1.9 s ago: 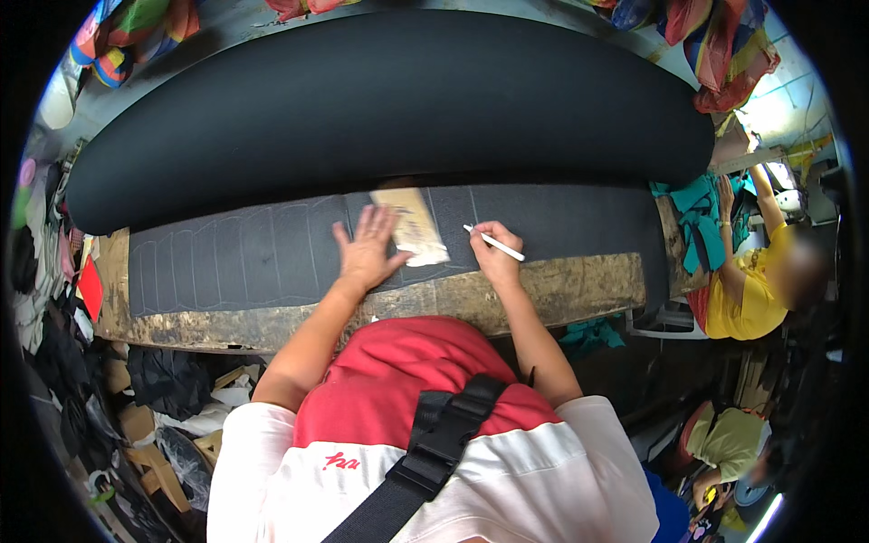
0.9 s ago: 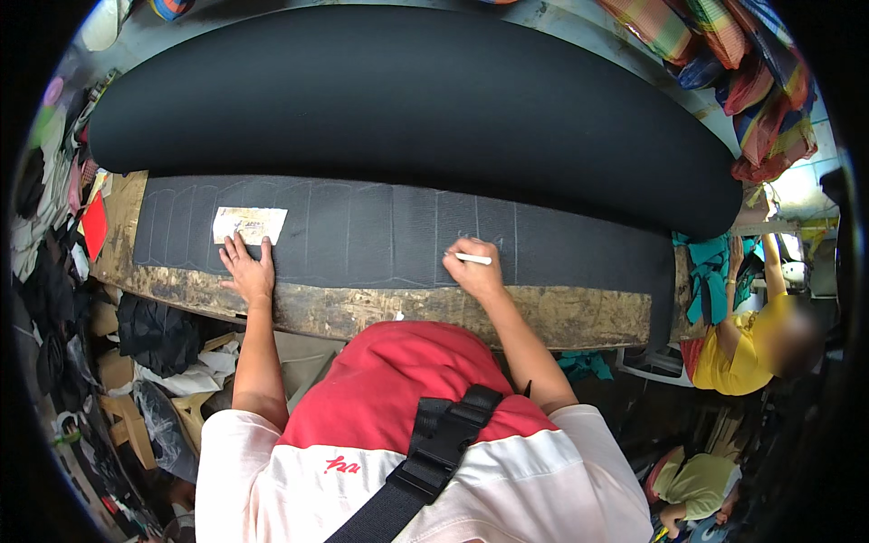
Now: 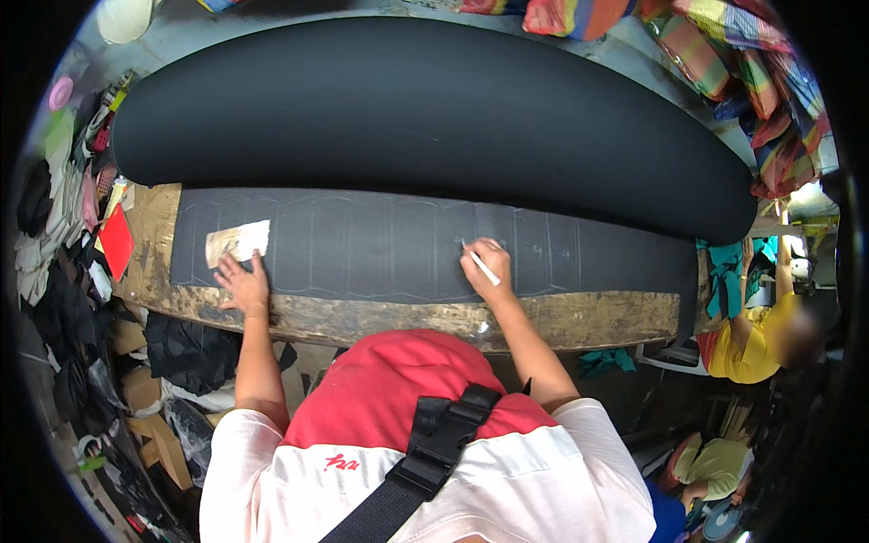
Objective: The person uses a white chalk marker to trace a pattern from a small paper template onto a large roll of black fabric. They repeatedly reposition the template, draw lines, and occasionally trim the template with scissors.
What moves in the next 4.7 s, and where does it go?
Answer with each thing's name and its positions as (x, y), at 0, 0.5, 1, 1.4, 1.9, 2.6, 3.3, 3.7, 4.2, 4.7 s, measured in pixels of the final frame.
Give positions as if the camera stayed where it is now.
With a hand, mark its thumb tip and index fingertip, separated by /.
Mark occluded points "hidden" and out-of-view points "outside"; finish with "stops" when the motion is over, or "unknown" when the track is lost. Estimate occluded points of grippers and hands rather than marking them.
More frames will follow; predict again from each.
white chalk marker: (481, 265) (452, 273) (416, 261) (361, 255) (366, 245) (335, 254) (298, 249) (295, 248) (307, 249) (269, 240)
paper template marked 9-10: (238, 243) (170, 252) stops
left hand: (256, 253)/(225, 254) (181, 258)/(162, 258) (189, 248)/(163, 251) (190, 248)/(162, 252) (192, 248)/(164, 252) (196, 268)/(170, 248) (197, 268)/(171, 248) (195, 269)/(185, 248) (201, 273)/(183, 249) (201, 274)/(184, 250)
right hand: (468, 252)/(470, 252) (437, 255)/(439, 254) (398, 247)/(401, 246) (345, 238)/(347, 234) (343, 248)/(348, 247) (319, 241)/(323, 236) (283, 239)/(288, 232) (282, 239)/(286, 233) (288, 242)/(295, 240) (253, 241)/(256, 237)

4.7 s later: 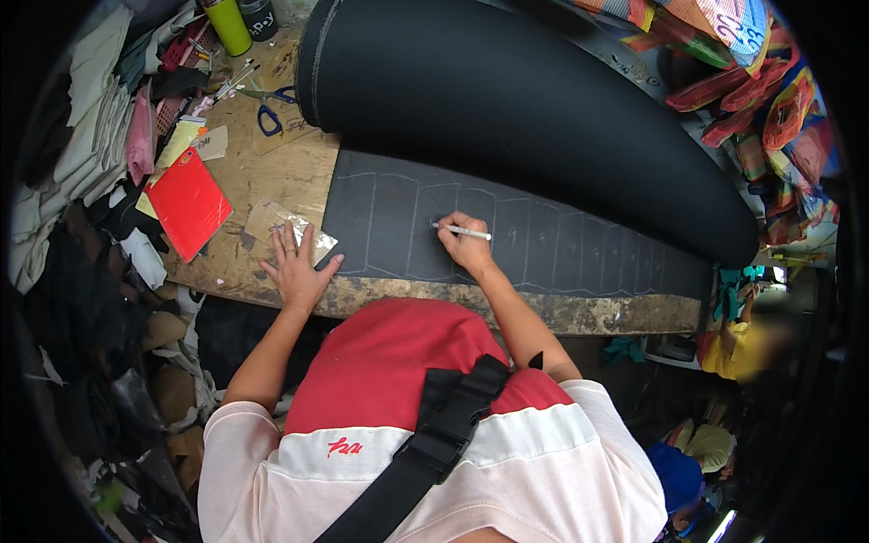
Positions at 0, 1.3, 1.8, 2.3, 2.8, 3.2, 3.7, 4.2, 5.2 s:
white chalk marker: (464, 231) (387, 219) (418, 220) (492, 282) (572, 318) (636, 294) (641, 268) (660, 314) (708, 201)
paper template marked 9-10: (291, 232) (295, 236) (207, 187) (206, 166) stops
paper template marked 7-8: (282, 133) (282, 133) (282, 133) (279, 148) (245, 117) (466, 261) (470, 220) (443, 288) (610, 289)
large roll of black fabric: (536, 109) (536, 109) (536, 109) (536, 109) (536, 109) (536, 109) (593, 150) (586, 170) (616, 140)
left hand: (337, 259)/(308, 226) (345, 262)/(317, 234) (164, 212)/(180, 205) (293, 156)/(284, 123) (214, 114)/(231, 116) (436, 261)/(436, 269) (441, 209)/(424, 202) (419, 279)/(407, 275) (579, 283)/(572, 270)
right hand: (440, 229)/(442, 225) (366, 219)/(367, 214) (388, 211)/(385, 205) (478, 261)/(477, 257) (583, 303)/(583, 298) (640, 284)/(638, 296) (646, 270)/(644, 275) (654, 296)/(669, 304) (700, 195)/(710, 183)

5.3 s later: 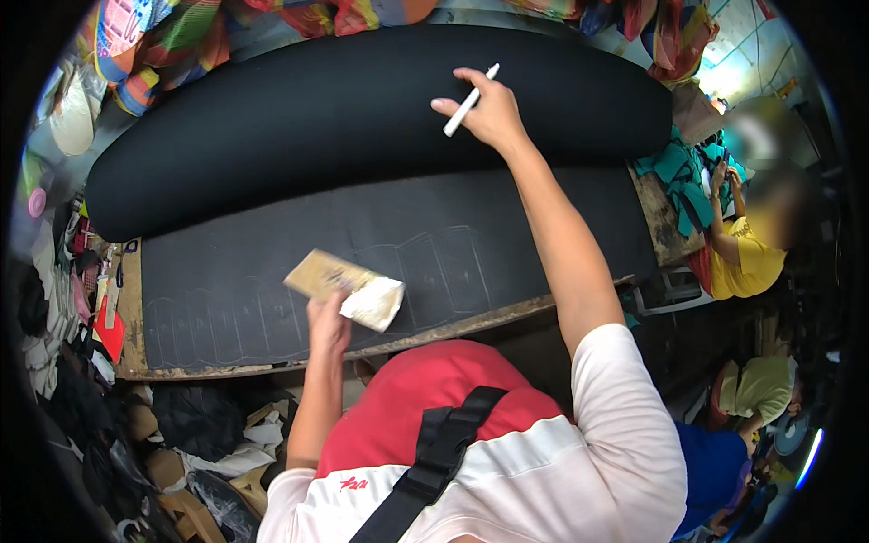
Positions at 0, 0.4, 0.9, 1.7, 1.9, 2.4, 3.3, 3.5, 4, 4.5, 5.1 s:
white chalk marker: (471, 100) (531, 268) (517, 277) (511, 219) (512, 228) (492, 321) (549, 267) (556, 247) (548, 219) (547, 298) (613, 249)
paper template marked 7-8: (345, 289) (506, 252) (496, 263) (495, 264) (496, 263) (498, 263) (526, 258) (524, 256) (523, 256) (525, 255) (586, 228)
large roll of black fabric: (380, 113) (402, 114) stops
left hand: (337, 292)/(333, 278) (469, 261)/(455, 248) (485, 290)/(475, 249) (487, 293)/(474, 249) (487, 294)/(473, 249) (486, 292)/(473, 243) (518, 287)/(509, 248) (516, 286)/(505, 246) (516, 285)/(504, 248) (516, 285)/(505, 247) (567, 263)/(573, 256)
right hand: (433, 107)/(461, 76) (516, 263)/(521, 253) (502, 284)/(512, 255) (491, 218)/(489, 218) (501, 223)/(500, 224) (495, 315)/(502, 311) (535, 272)/(536, 257) (541, 239)/(539, 231) (533, 216)/(532, 218) (534, 295)/(532, 294) (594, 240)/(591, 230)

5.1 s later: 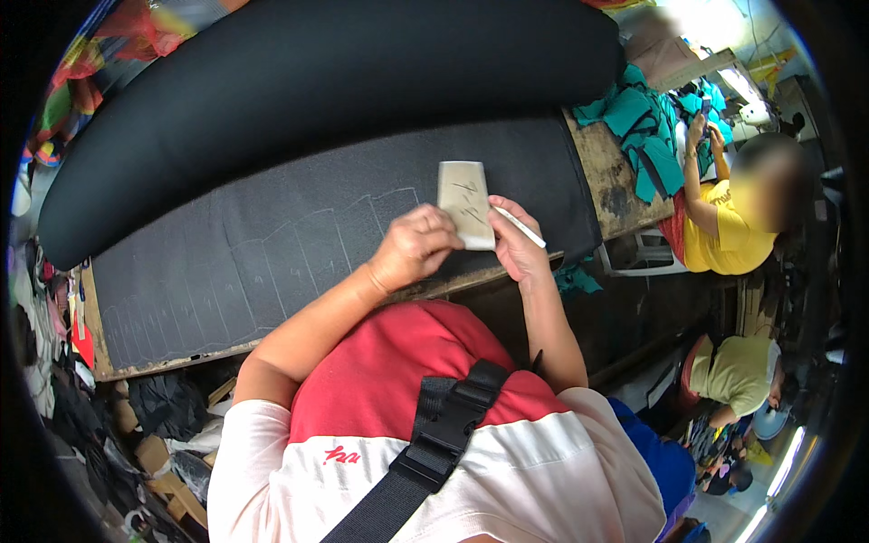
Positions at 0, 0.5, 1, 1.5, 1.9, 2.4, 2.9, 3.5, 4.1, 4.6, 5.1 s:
white chalk marker: (519, 225) (476, 225) (452, 191) (488, 252) (448, 283) (554, 230) (510, 225) (514, 187) (538, 261) (586, 219) (543, 236)
paper template marked 7-8: (466, 205) (449, 226) (448, 231) (446, 228) (450, 224) (503, 211) (479, 219) (480, 219) (479, 216) (537, 193) (511, 211)
left hand: (446, 248)/(451, 240) (442, 263)/(429, 215) (441, 267)/(428, 219) (440, 264)/(431, 223) (440, 247)/(432, 210) (490, 257)/(502, 247) (476, 250)/(474, 209) (475, 249)/(474, 210) (473, 247)/(472, 210) (523, 235)/(533, 223) (506, 246)/(505, 210)
right hand: (489, 216)/(489, 202) (465, 217)/(465, 204) (434, 190)/(435, 189) (474, 236)/(476, 237) (433, 282)/(435, 279) (530, 224)/(528, 208) (504, 215)/(503, 205) (498, 181)/(497, 181) (521, 255)/(520, 252) (564, 215)/(562, 199) (536, 233)/(533, 219)

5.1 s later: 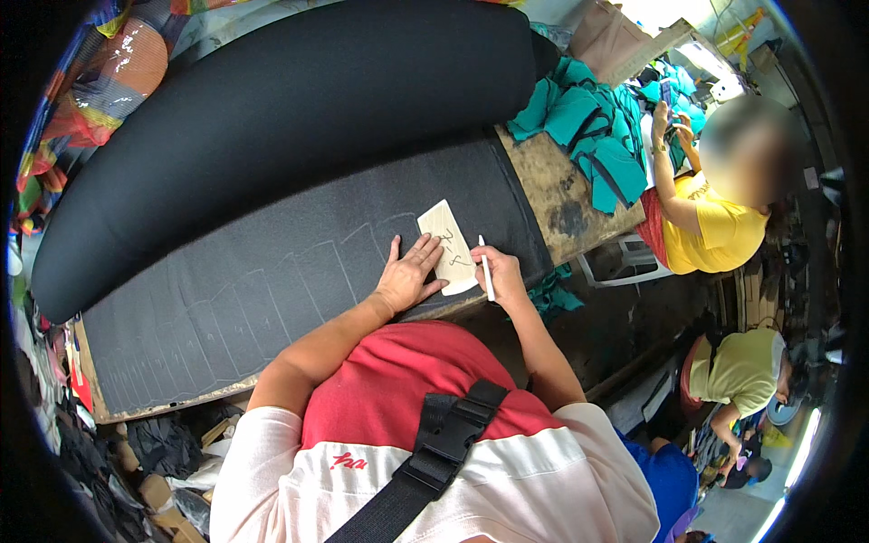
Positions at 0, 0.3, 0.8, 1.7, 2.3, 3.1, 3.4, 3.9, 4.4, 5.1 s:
white chalk marker: (486, 269) (460, 213) (472, 231) (534, 252) (535, 243) (521, 208) (477, 201) (518, 247) (549, 278) (456, 311)
paper template marked 7-8: (448, 247) (449, 249) (447, 248) (448, 249) (489, 266) (481, 235) (481, 244) (480, 237) (478, 237) (178, 300)
left hand: (444, 285)/(440, 247) (445, 288)/(440, 248) (445, 287)/(439, 248) (438, 241)/(415, 211) (480, 289)/(489, 262) (479, 268)/(475, 231) (480, 267)/(474, 233) (482, 267)/(473, 231) (476, 264)/(470, 230) (186, 317)/(155, 308)
right hand: (478, 267)/(473, 253) (436, 218)/(436, 213) (458, 223)/(462, 223) (523, 231)/(507, 240) (509, 237)/(511, 226) (501, 199)/(501, 192) (461, 200)/(462, 197) (504, 236)/(506, 235) (532, 269)/(532, 269) (436, 311)/(460, 290)

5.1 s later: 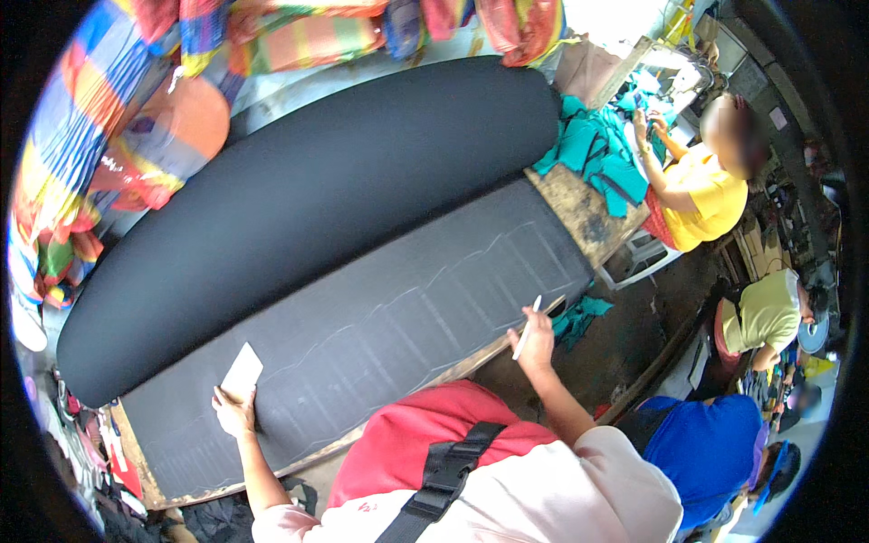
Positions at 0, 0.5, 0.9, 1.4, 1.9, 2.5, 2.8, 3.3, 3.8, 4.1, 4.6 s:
white chalk marker: (527, 327) (506, 333) (439, 341) (421, 341) (422, 346) (447, 319) (478, 304) (505, 285) (532, 267) (541, 250) (554, 241)
paper template marked 7-8: (242, 373) (221, 377) (242, 371) (263, 374) (262, 379) (261, 381) (260, 381) (259, 381) stops
left hand: (254, 389)/(216, 385) (214, 394)/(209, 396) (246, 403)/(239, 399) (284, 391)/(250, 381) (283, 387)/(254, 388) (276, 390)/(252, 390) (276, 391)/(252, 390) unknown
right hand: (509, 332)/(527, 308) (496, 321)/(511, 317) (417, 337)/(417, 334) (404, 343)/(404, 335) (404, 344)/(401, 340) (431, 318)/(429, 313) (462, 297)/(461, 292) (487, 279)/(486, 275) (514, 262)/(514, 259) (523, 244)/(522, 244) (539, 240)/(539, 242)

